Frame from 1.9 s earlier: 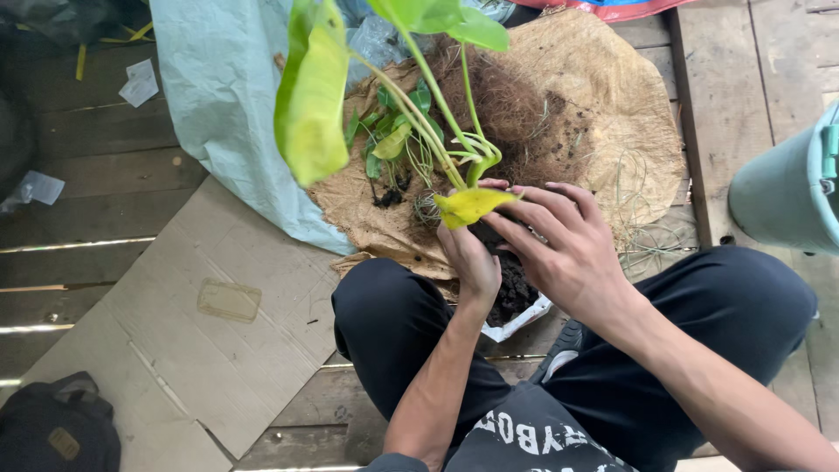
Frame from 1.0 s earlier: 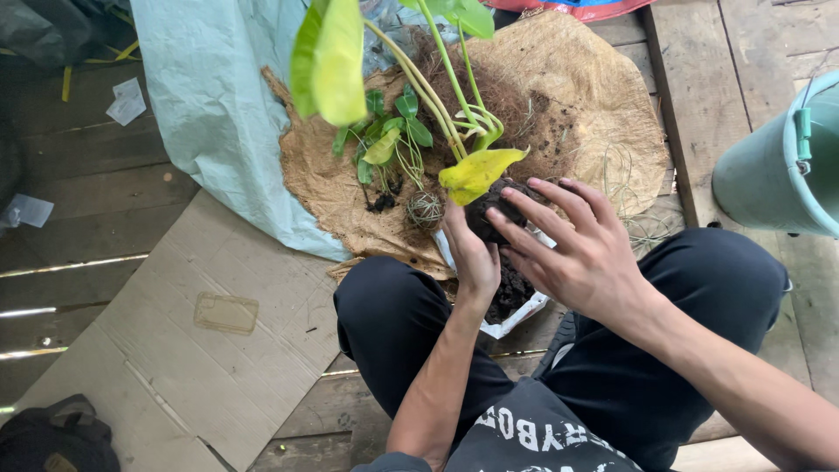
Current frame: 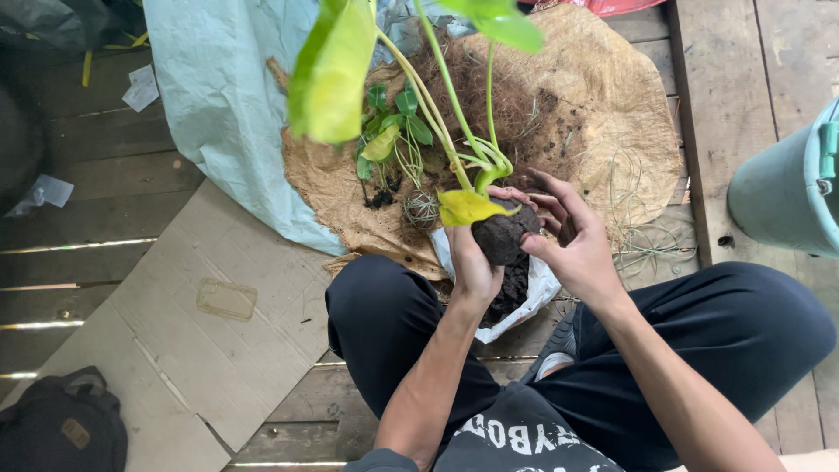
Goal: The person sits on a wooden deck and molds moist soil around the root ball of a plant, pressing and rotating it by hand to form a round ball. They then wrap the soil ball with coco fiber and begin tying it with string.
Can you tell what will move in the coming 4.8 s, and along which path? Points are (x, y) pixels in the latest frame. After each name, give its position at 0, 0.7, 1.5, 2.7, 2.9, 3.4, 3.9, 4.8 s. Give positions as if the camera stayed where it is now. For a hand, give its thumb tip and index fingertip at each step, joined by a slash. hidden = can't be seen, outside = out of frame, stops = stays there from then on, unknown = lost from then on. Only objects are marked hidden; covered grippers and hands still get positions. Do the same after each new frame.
leafy plant with soil ball: (503, 232) (502, 231) (515, 209) (496, 229) (495, 230) (488, 232) (481, 239) (486, 242)
left hand: (470, 201)/(502, 198) (467, 210)/(493, 201) (455, 179)/(492, 145) (438, 196)/(504, 183) (459, 206)/(492, 186) (442, 197)/(501, 186) (431, 210)/(493, 198) (418, 226)/(494, 192)
right hand: (519, 244)/(535, 173) (504, 248)/(525, 177) (510, 222)/(543, 154) (489, 271)/(497, 213) (483, 275)/(486, 218) (487, 287)/(493, 218) (476, 291)/(484, 233) (487, 286)/(498, 225)

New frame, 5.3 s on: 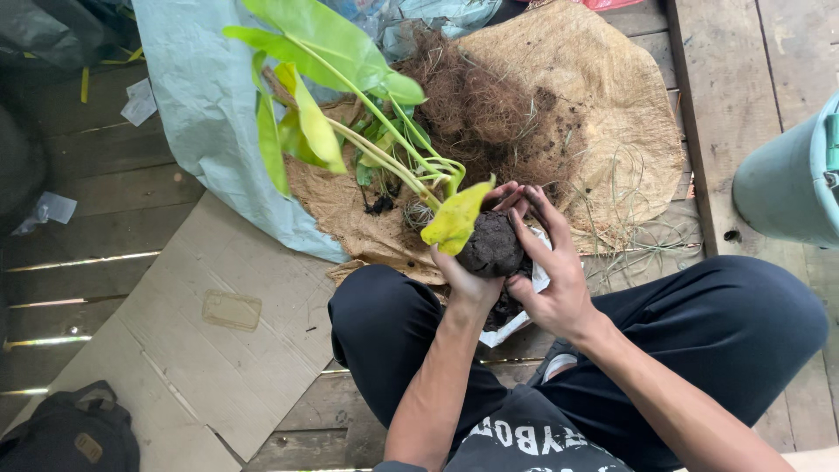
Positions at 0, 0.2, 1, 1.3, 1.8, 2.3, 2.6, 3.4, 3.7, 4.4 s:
leafy plant with soil ball: (490, 244) (500, 238) (520, 239) (513, 244) (520, 241) (520, 243) (518, 250) (504, 226) (509, 231) (515, 177)
left hand: (433, 221)/(499, 190) (445, 216)/(490, 179) (482, 201)/(514, 172) (463, 204)/(503, 185) (471, 202)/(488, 162) (476, 207)/(502, 166) (471, 203)/(483, 166) (456, 197)/(468, 168) (471, 193)/(479, 169) (466, 132)/(494, 115)
right hand: (504, 271)/(511, 212) (511, 252)/(515, 197) (549, 211)/(518, 189) (519, 204)/(497, 207) (549, 197)/(517, 210) (544, 212)/(516, 202) (534, 218)/(514, 222) (520, 191)/(495, 189) (526, 192)/(504, 206) (508, 174)/(506, 139)

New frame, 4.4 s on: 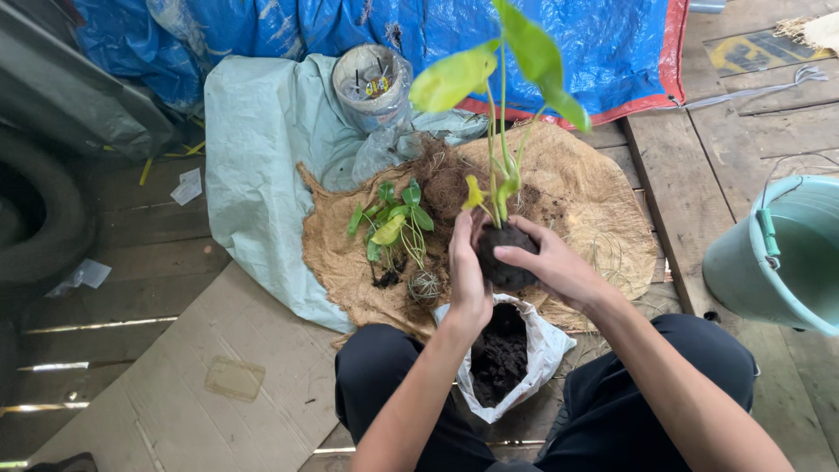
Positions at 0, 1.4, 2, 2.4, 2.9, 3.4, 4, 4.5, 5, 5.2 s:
leafy plant with soil ball: (506, 256) (532, 273) (507, 267) (511, 265) (522, 269) (541, 259) (539, 270) (530, 265) (539, 267) (523, 269)
left hand: (463, 216)/(487, 204) (501, 248)/(520, 243) (472, 246)/(490, 237) (476, 243)/(497, 238) (505, 253)/(510, 242) (547, 266)/(520, 225) (520, 247)/(517, 251) (547, 264)/(541, 260) (493, 254)/(488, 226) (480, 239)/(497, 225)
right hand: (499, 251)/(498, 224) (542, 288)/(540, 242) (568, 253)/(576, 229) (548, 258)/(543, 235) (549, 261)/(530, 240) (590, 243)/(540, 235) (568, 253)/(536, 236) (562, 253)/(536, 238) (580, 245)/(545, 235) (557, 252)/(530, 236)

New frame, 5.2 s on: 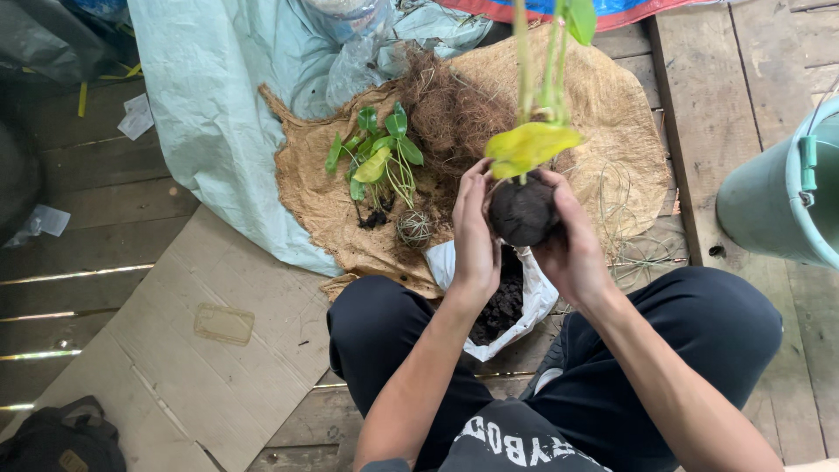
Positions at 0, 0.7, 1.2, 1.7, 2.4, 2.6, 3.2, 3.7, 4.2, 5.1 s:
leafy plant with soil ball: (523, 210) (482, 215) (500, 179) (472, 201) (462, 214) (462, 214) (442, 220) (445, 220) (444, 211) (449, 217)
white plastic bag of soil: (498, 299) (498, 299) (498, 299) (498, 299) (500, 296) (502, 293) (505, 261) (509, 253) (509, 248) (503, 263)
left hand: (476, 176)/(496, 158) (442, 182)/(480, 175) (425, 191)/(432, 143) (417, 173)/(472, 157) (419, 182)/(455, 170) (421, 182)/(456, 170) (400, 193)/(435, 179) (405, 192)/(437, 178) (404, 187)/(436, 170) (408, 190)/(441, 175)
right hand: (564, 190)/(533, 171) (520, 214)/(527, 162) (496, 216)/(517, 146) (490, 245)/(502, 158) (518, 240)/(534, 219) (518, 242)/(524, 238) (522, 193)/(513, 187) (464, 276)/(491, 274) (456, 229)/(472, 228) (479, 232)/(478, 216)

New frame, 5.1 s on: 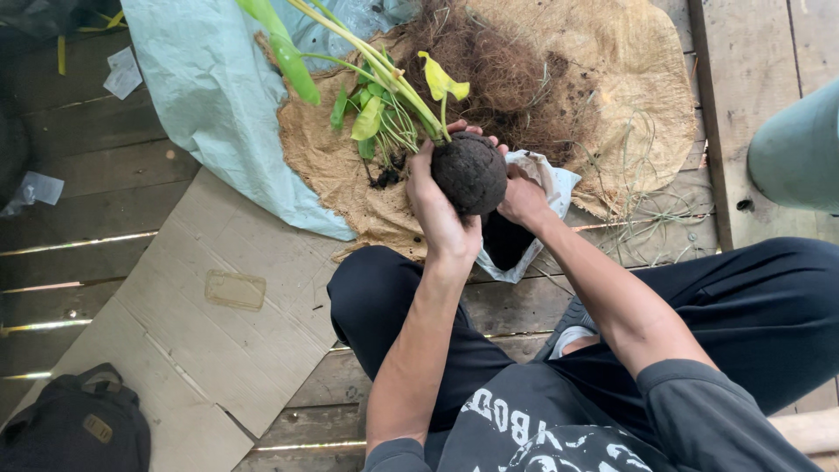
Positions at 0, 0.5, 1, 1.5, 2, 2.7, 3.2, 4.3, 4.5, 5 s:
leafy plant with soil ball: (469, 173) (469, 175) (467, 175) (467, 174) (467, 175) (479, 176) (471, 176) (466, 190) (480, 200) (513, 201)
white plastic bag of soil: (519, 223) (518, 225) (535, 217) stops
small clump of dark soil: hidden hidden hidden hidden hidden hidden hidden (549, 158) (571, 149) (548, 136)
left hand: (425, 144)/(461, 128) (425, 146)/(463, 128) (421, 145)/(460, 127) (421, 144)/(459, 125) (421, 147)/(458, 127) (433, 144)/(475, 128) (426, 144)/(467, 126) (425, 157)/(468, 138) (437, 166)/(488, 147) (474, 161)/(524, 135)
right hand: (491, 193)/(490, 176) (482, 181)/(486, 161) (487, 211)/(492, 182) (506, 225)/(506, 192) (500, 225)/(499, 190) (501, 198)/(494, 179) (514, 194)/(512, 196) (564, 156)/(542, 136) (596, 146)/(562, 129) (570, 156)/(555, 128)

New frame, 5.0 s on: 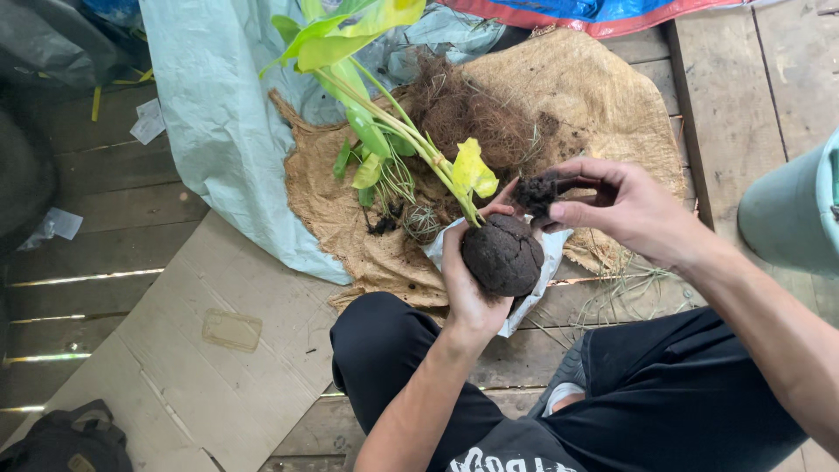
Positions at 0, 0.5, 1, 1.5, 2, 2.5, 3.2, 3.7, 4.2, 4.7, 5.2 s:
leafy plant with soil ball: (502, 256) (491, 253) (504, 262) (497, 256) (484, 253) (482, 253) (485, 247) (488, 245) (483, 246) (488, 246) (498, 248)
small clump of dark soil: (536, 194) (518, 209) (533, 222) (526, 216) (511, 213) (509, 214) (507, 204) (508, 200) (507, 204) (513, 205) (522, 204)
left hand: (465, 215)/(512, 194) (453, 221)/(493, 210) (472, 223)/(509, 218) (464, 219)/(504, 215) (448, 219)/(489, 212) (447, 221)/(488, 213) (446, 214)/(485, 208) (451, 213)/(489, 204) (447, 213)/(486, 208) (451, 214)/(493, 206) (464, 213)/(505, 208)
right hand: (557, 214)/(544, 186) (542, 210)/(539, 202) (541, 205)/(542, 197) (577, 167)/(568, 161) (593, 150)/(583, 110) (613, 122)/(609, 100) (579, 184)/(572, 181) (549, 241)/(543, 242) (605, 158)/(609, 145) (556, 203)/(534, 174) (534, 217)/(519, 205)

